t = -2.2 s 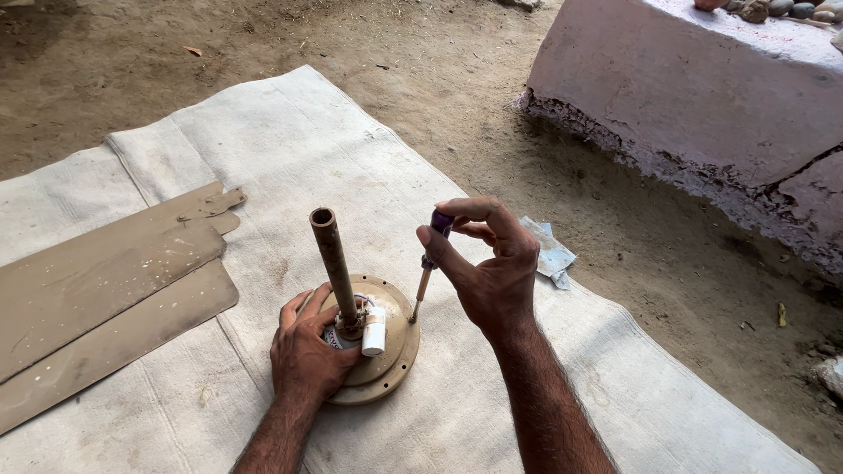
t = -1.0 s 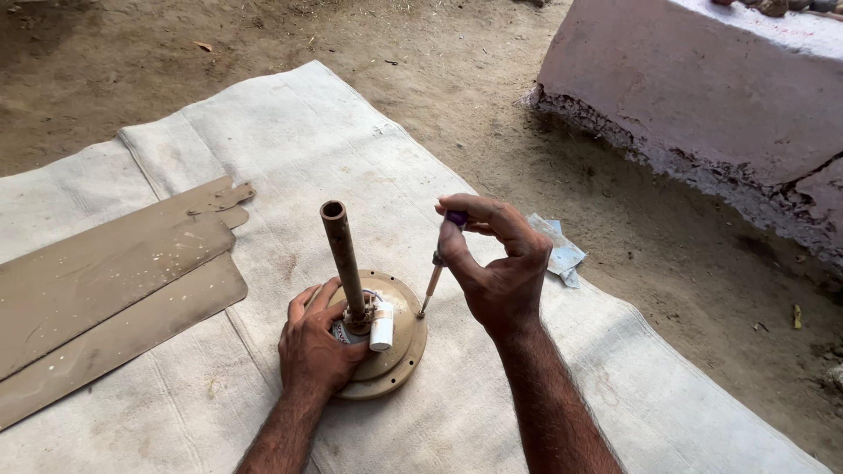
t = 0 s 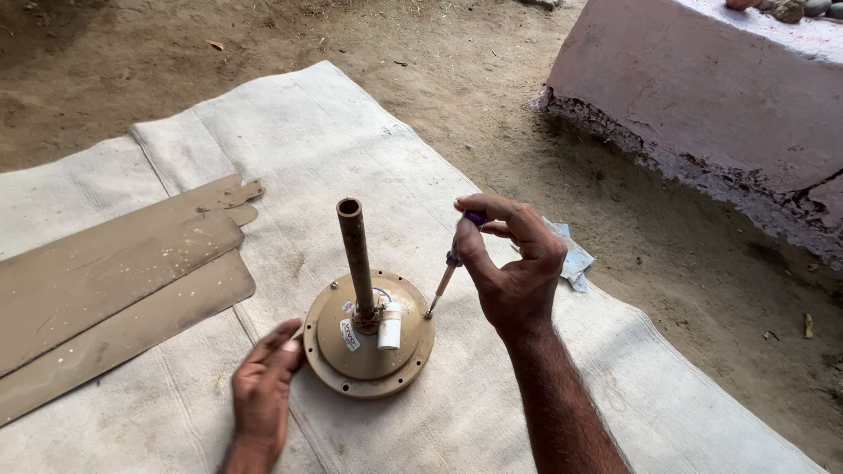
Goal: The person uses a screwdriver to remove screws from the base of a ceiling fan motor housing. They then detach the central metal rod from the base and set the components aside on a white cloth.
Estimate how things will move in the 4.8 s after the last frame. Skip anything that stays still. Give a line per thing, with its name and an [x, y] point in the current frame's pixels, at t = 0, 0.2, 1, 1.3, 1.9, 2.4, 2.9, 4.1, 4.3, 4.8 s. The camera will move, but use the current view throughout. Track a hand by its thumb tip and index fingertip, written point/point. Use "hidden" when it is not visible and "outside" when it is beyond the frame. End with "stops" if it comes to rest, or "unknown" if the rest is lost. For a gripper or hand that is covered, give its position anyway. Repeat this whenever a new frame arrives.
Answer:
purple-handled screwdriver: [453, 261] [450, 261] [446, 256] [481, 236] [446, 291] [442, 291] [446, 287] [484, 290] [460, 303] [455, 296]
left hand: [297, 344]/[297, 320] [282, 341]/[286, 324] [312, 342]/[304, 329] [314, 340]/[304, 326] [314, 340]/[302, 326] [315, 337]/[302, 326] [313, 337]/[300, 325] [303, 333]/[303, 329] [304, 334]/[302, 328] [315, 331]/[305, 320]
right hand: [461, 220]/[463, 205] [445, 225]/[459, 206] [456, 217]/[462, 200] [509, 195]/[508, 179] [427, 320]/[439, 309] [427, 321]/[442, 315] [435, 312]/[439, 305] [456, 314]/[476, 323] [433, 319]/[451, 330] [430, 315]/[443, 320]

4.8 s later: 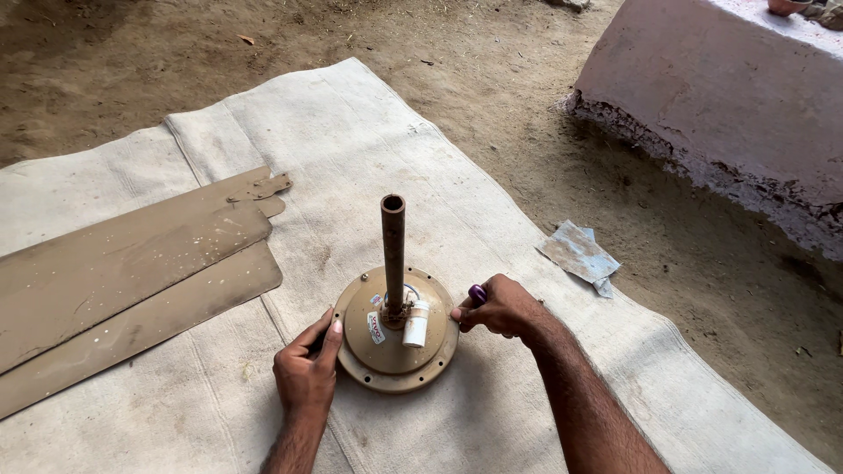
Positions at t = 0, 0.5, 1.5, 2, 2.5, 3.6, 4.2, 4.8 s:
purple-handled screwdriver: [478, 296] [475, 319] [478, 309] [477, 290] [479, 300] [483, 295] [479, 293] [515, 271]
small metal screw: [364, 278] [382, 277] [418, 275] [421, 275] [435, 285] [450, 304] [450, 308] [449, 313]
left hand: [340, 323]/[330, 312] [347, 302]/[336, 312] [343, 307]/[334, 315] [340, 333]/[327, 334] [341, 312]/[333, 313] [343, 313]/[332, 330] [342, 316]/[334, 329] [414, 320]/[390, 304]
right hand: [453, 314]/[465, 319] [453, 348]/[475, 355] [450, 331]/[469, 341] [450, 300]/[460, 310] [450, 318]/[463, 324] [454, 312]/[463, 317] [451, 309]/[456, 307] [535, 191]/[532, 231]

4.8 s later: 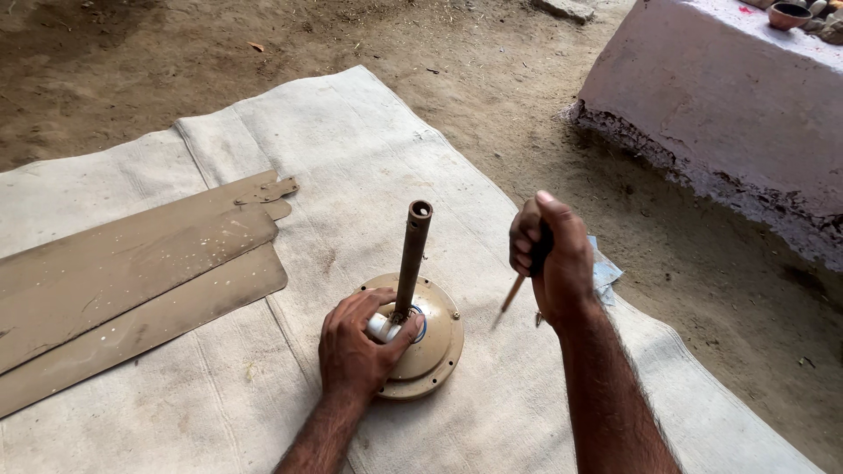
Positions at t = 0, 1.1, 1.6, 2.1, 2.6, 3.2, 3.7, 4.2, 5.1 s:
purple-handled screwdriver: [523, 274] [494, 270] [491, 269] [495, 268] [494, 269] [486, 263] [490, 268] [487, 270] [480, 269]
left hand: [421, 321]/[397, 305] [422, 305]/[405, 308] [424, 301]/[413, 308] [424, 301]/[411, 310] [425, 301]/[412, 309] [423, 300]/[412, 309] [428, 298]/[413, 310] [426, 298]/[415, 301] [425, 299]/[411, 307]
right hand: [545, 195]/[540, 235] [521, 201]/[516, 242] [520, 200]/[512, 231] [529, 196]/[520, 236] [525, 197]/[518, 241] [527, 200]/[492, 225] [540, 197]/[522, 245] [509, 201]/[522, 242] [507, 200]/[493, 227]

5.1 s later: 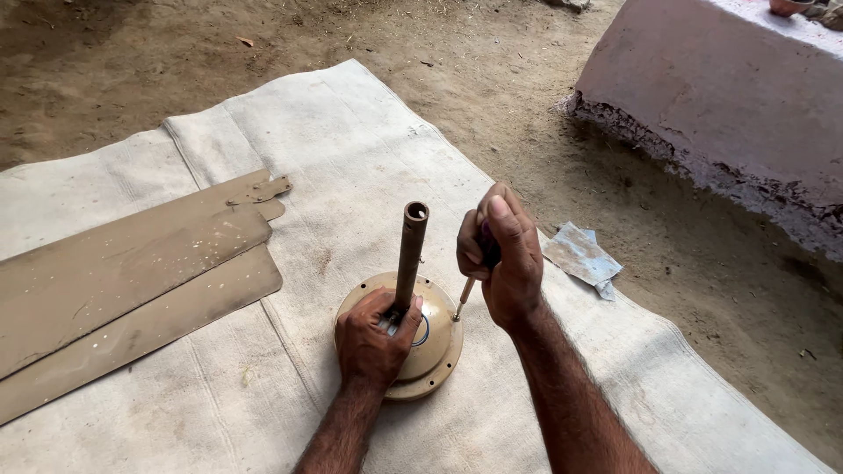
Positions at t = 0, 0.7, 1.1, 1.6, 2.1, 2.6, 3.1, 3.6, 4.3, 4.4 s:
right hand: [501, 200]/[487, 227] [481, 204]/[490, 256] [491, 209]/[489, 229] [530, 198]/[498, 235] [541, 198]/[495, 226] [546, 198]/[502, 211] [512, 203]/[484, 218] [533, 199]/[486, 223] [525, 203]/[494, 221] [525, 203]/[491, 223]

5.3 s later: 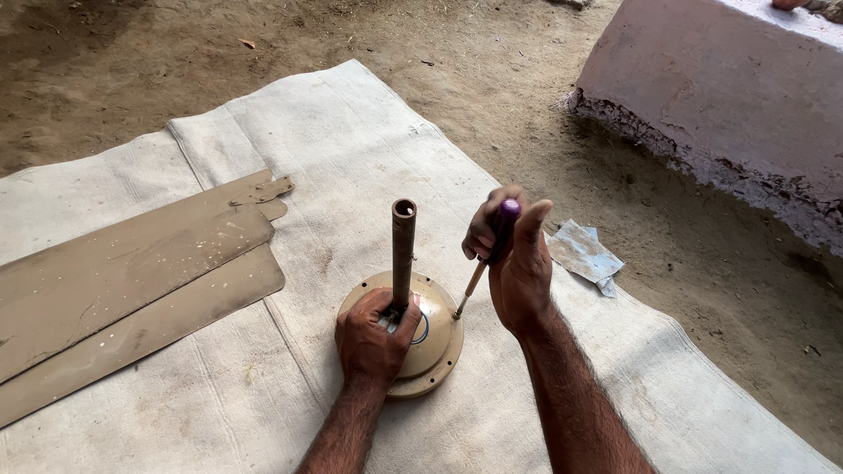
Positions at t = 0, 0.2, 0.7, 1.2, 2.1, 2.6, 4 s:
right hand: [547, 205]/[490, 220] [527, 198]/[494, 210] [523, 198]/[489, 217] [536, 196]/[493, 220] [535, 198]/[491, 215] [543, 197]/[492, 228] [549, 202]/[501, 213]

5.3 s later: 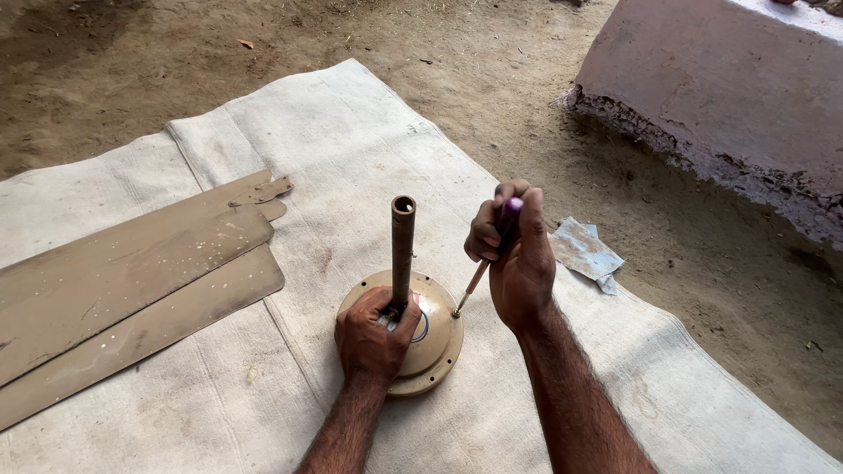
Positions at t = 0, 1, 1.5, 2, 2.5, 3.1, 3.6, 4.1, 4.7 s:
right hand: [543, 194]/[497, 209] [534, 193]/[492, 214] [543, 194]/[494, 225] [532, 194]/[498, 211] [542, 194]/[492, 226] [524, 195]/[494, 208] [534, 192]/[484, 220] [530, 198]/[501, 204] [544, 194]/[493, 223]

